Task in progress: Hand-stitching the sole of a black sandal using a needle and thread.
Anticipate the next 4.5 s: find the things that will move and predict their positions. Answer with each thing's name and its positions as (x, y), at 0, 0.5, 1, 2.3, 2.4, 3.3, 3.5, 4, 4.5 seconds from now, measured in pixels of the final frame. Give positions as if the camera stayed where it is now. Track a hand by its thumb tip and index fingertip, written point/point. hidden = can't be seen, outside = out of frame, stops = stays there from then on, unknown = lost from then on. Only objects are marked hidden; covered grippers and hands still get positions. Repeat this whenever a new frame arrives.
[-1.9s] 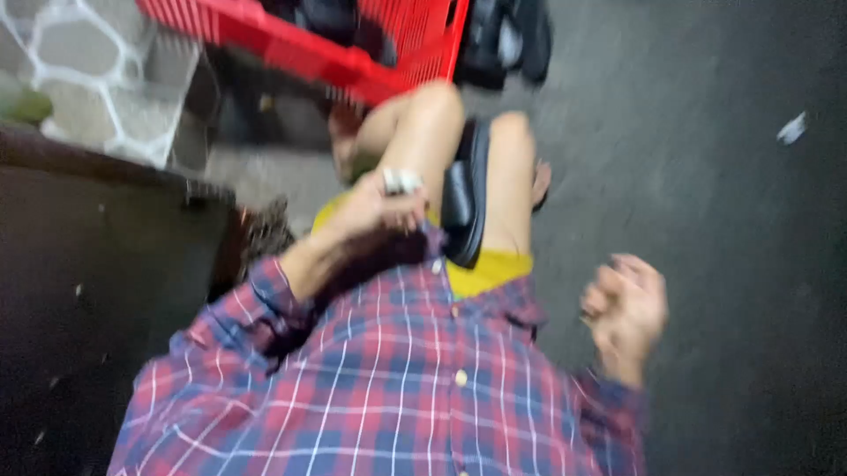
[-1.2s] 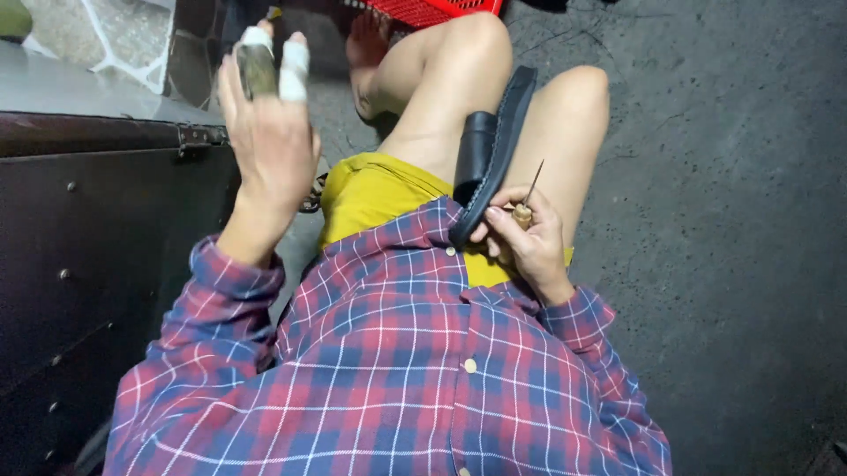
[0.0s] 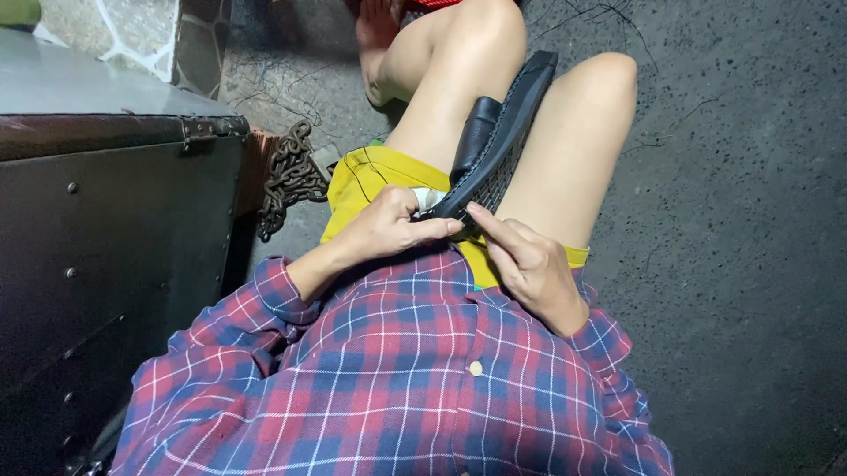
black thread: (368, 172) (368, 172) (368, 172) (367, 152) (363, 160) (364, 169) (361, 167) (369, 177) (496, 236)
left hand: (458, 234)/(456, 227) (461, 235)/(436, 229) (456, 229)/(423, 227) (418, 188)/(400, 188) (419, 209)/(420, 203) (426, 210)/(451, 199) (425, 216)/(446, 195) (449, 243)/(483, 249) (449, 234)/(466, 232)
right hand: (490, 240)/(467, 209) (492, 238)/(468, 212) (474, 221)/(458, 203) (487, 232)/(478, 222) (487, 226)/(477, 217) (483, 232)/(473, 218) (483, 230)/(471, 215) (507, 247)/(491, 229) (553, 272)/(527, 242)

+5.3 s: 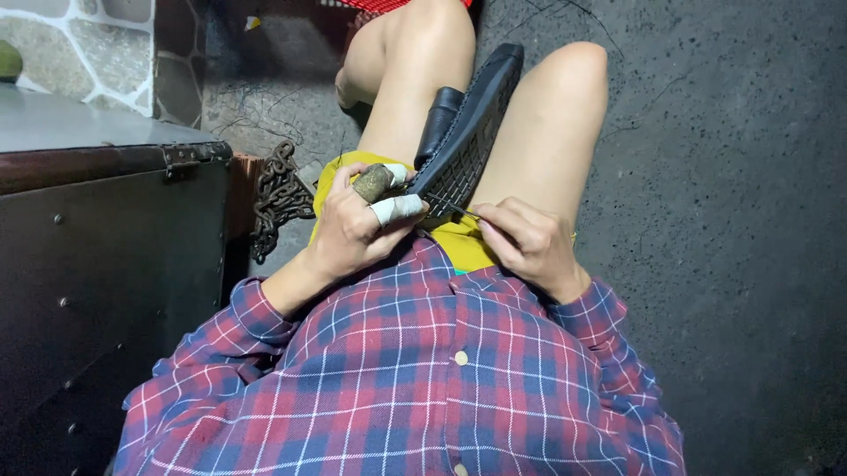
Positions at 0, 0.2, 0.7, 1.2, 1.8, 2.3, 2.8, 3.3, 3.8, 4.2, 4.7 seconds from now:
black slide sandal: (463, 135) (463, 136) (472, 132) (449, 136) (457, 140) (458, 137) (458, 135) (474, 127) (477, 131) (486, 134) (476, 139)
wooden-handled stitching awl: (472, 216) (465, 218) (474, 224) (804, 370) (534, 225) (501, 206) (505, 194) (627, 268) (736, 334) (638, 282) (517, 219)
black thread: (450, 205) (446, 210) (485, 203) (507, 199) (503, 197) (484, 206) (483, 198) (567, 234) (632, 262) (527, 229) hidden
left hand: (413, 218)/(422, 205) (414, 217)/(423, 203) (442, 217)/(443, 173) (413, 197)/(389, 137) (443, 205)/(422, 129) (436, 202)/(415, 129) (435, 199)/(413, 127) (470, 217)/(474, 143) (458, 206)/(476, 155) (486, 217)/(487, 149) (484, 222)/(487, 154)
right hand: (483, 221)/(473, 216) (471, 221)/(461, 217) (464, 227)/(462, 217) outside (537, 231)/(529, 223) (505, 207)/(503, 204) (509, 199)/(505, 196) (472, 223)/(462, 212) (789, 330)/(813, 342) (591, 236)/(578, 223) (493, 221)/(487, 224)

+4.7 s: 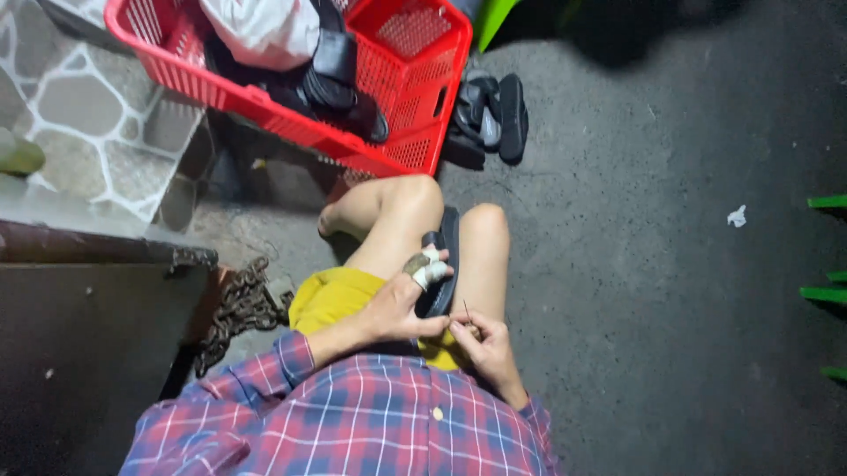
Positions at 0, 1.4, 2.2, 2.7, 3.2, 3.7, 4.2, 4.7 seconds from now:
black slide sandal: (442, 262) (467, 277) (502, 215) (471, 155) (476, 121) (501, 125) (503, 133) (495, 61)
wooden-handled stitching awl: (471, 325) (548, 309) (788, 336) (651, 209) (571, 135) hidden hidden hidden
black thread: hidden hidden hidden (544, 242) (539, 216) (536, 196) (538, 193) hidden
left hand: (447, 323)/(450, 272) (467, 316)/(469, 264) (513, 225)/(550, 190) (470, 122)/(472, 82) (469, 116)/(472, 85) (483, 148)/(485, 128) (490, 171)/(499, 149) (464, 104)/(473, 86)
right hand: (453, 326)/(448, 328) (538, 303)/(542, 323) (731, 316)/(726, 304) (605, 150)/(590, 152) (553, 127)/(550, 118) (562, 96)/(554, 96) (560, 99)/(550, 101) (542, 103)/(535, 106)

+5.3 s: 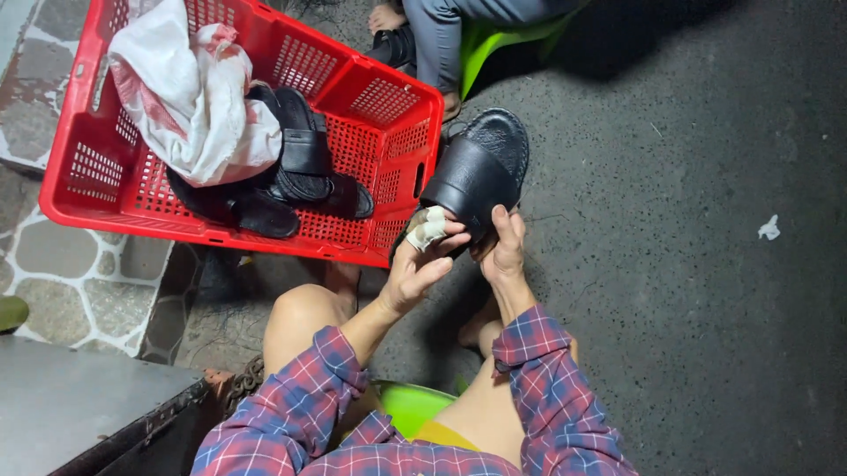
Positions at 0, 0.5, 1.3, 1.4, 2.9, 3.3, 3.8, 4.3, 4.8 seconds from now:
black slide sandal: (466, 185) (419, 242) (357, 187) (359, 186) (422, 181) (429, 186) (421, 182) (401, 177) (406, 180)
wooden-handled stitching awl: hidden (466, 216) (471, 243) (472, 235) (474, 259) (473, 265) (473, 264) (490, 251) (516, 227)
left hand: (451, 259)/(457, 225) (383, 176)/(379, 166) (286, 148)/(295, 157) (285, 147)/(294, 157) (339, 159)/(356, 144) (379, 169)/(376, 152) (370, 167)/(363, 149) (340, 159)/(335, 162) (344, 164)/(340, 162)
right hand: (502, 202)/(494, 203) (448, 218)/(439, 205) (452, 232)/(444, 228) (455, 229)/(444, 227) (469, 224)/(465, 218) (461, 236)/(460, 225) (463, 234)/(461, 227) (476, 221)/(483, 208) (492, 213)/(495, 199)

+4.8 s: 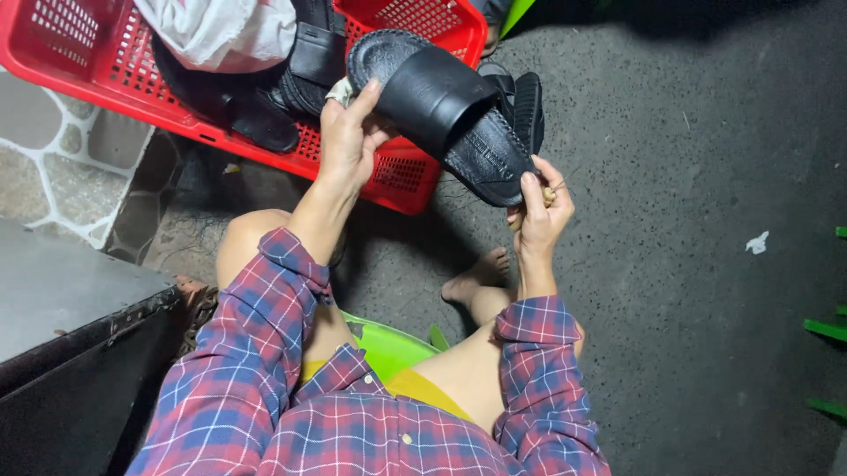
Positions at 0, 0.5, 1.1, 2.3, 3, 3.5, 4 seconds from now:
black slide sandal: (442, 116) (394, 62) (402, 72) (441, 130) (492, 113) (458, 108) (474, 104)
wooden-handled stitching awl: (548, 194) (551, 197) (517, 215) (524, 205) (527, 221) (516, 206) (517, 206)
left hand: (377, 79)/(370, 77) (316, 60)/(313, 67) (323, 63)/(320, 62) (375, 79)/(373, 79) (486, 192)/(465, 150) (472, 169)/(447, 132) (474, 171)/(448, 123)
right hand: (526, 174)/(532, 160) (522, 179)/(521, 195) (490, 207)/(488, 208) (502, 193)/(507, 175) (516, 192)/(537, 174) (486, 194)/(508, 171) (486, 196)/(514, 171)

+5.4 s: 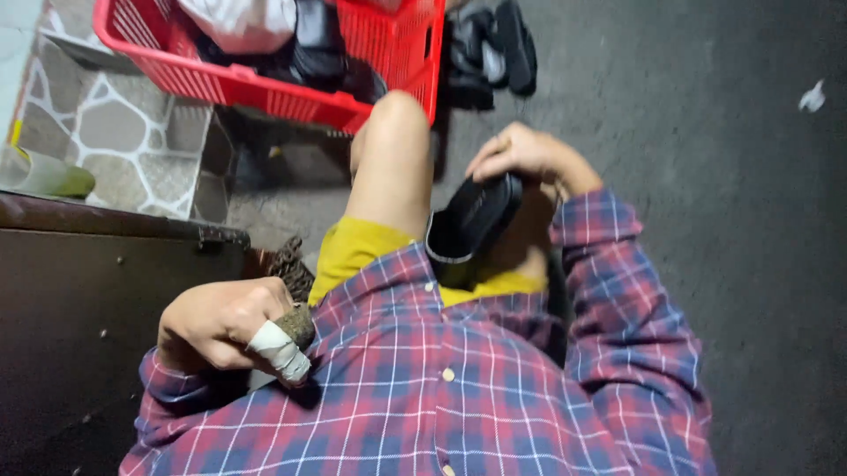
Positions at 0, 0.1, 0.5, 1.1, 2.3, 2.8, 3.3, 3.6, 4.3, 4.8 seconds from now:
black slide sandal: (474, 222) (472, 217) (463, 207) (455, 187) (465, 195) (468, 200) (467, 195) (470, 177) (470, 177) (469, 190)
wooden-handled stitching awl: (501, 131) (501, 138) (485, 117) (533, 164) hidden hidden hidden (506, 187) (506, 190) (530, 201)
black thread: hidden hidden hidden hidden (422, 200) (422, 200) (422, 200) (365, 195) (375, 195) (510, 202)
left hand: (267, 367)/(305, 382) (261, 362)/(300, 377) (258, 261)/(266, 252) (479, 153)/(496, 121) (493, 156)/(506, 141) (500, 163)/(510, 145) (502, 159)/(508, 144) (475, 175)/(445, 180) (462, 187)/(456, 185) (482, 174)/(468, 162)
right hand: (479, 178)/(470, 171) (477, 171)/(469, 167) (459, 137)/(470, 142) (530, 166)/(528, 143) (514, 208)/(491, 180) (509, 201)/(486, 176) (500, 187)/(480, 173) (498, 192)/(485, 184) (501, 192)/(483, 183) (559, 216)/(532, 199)

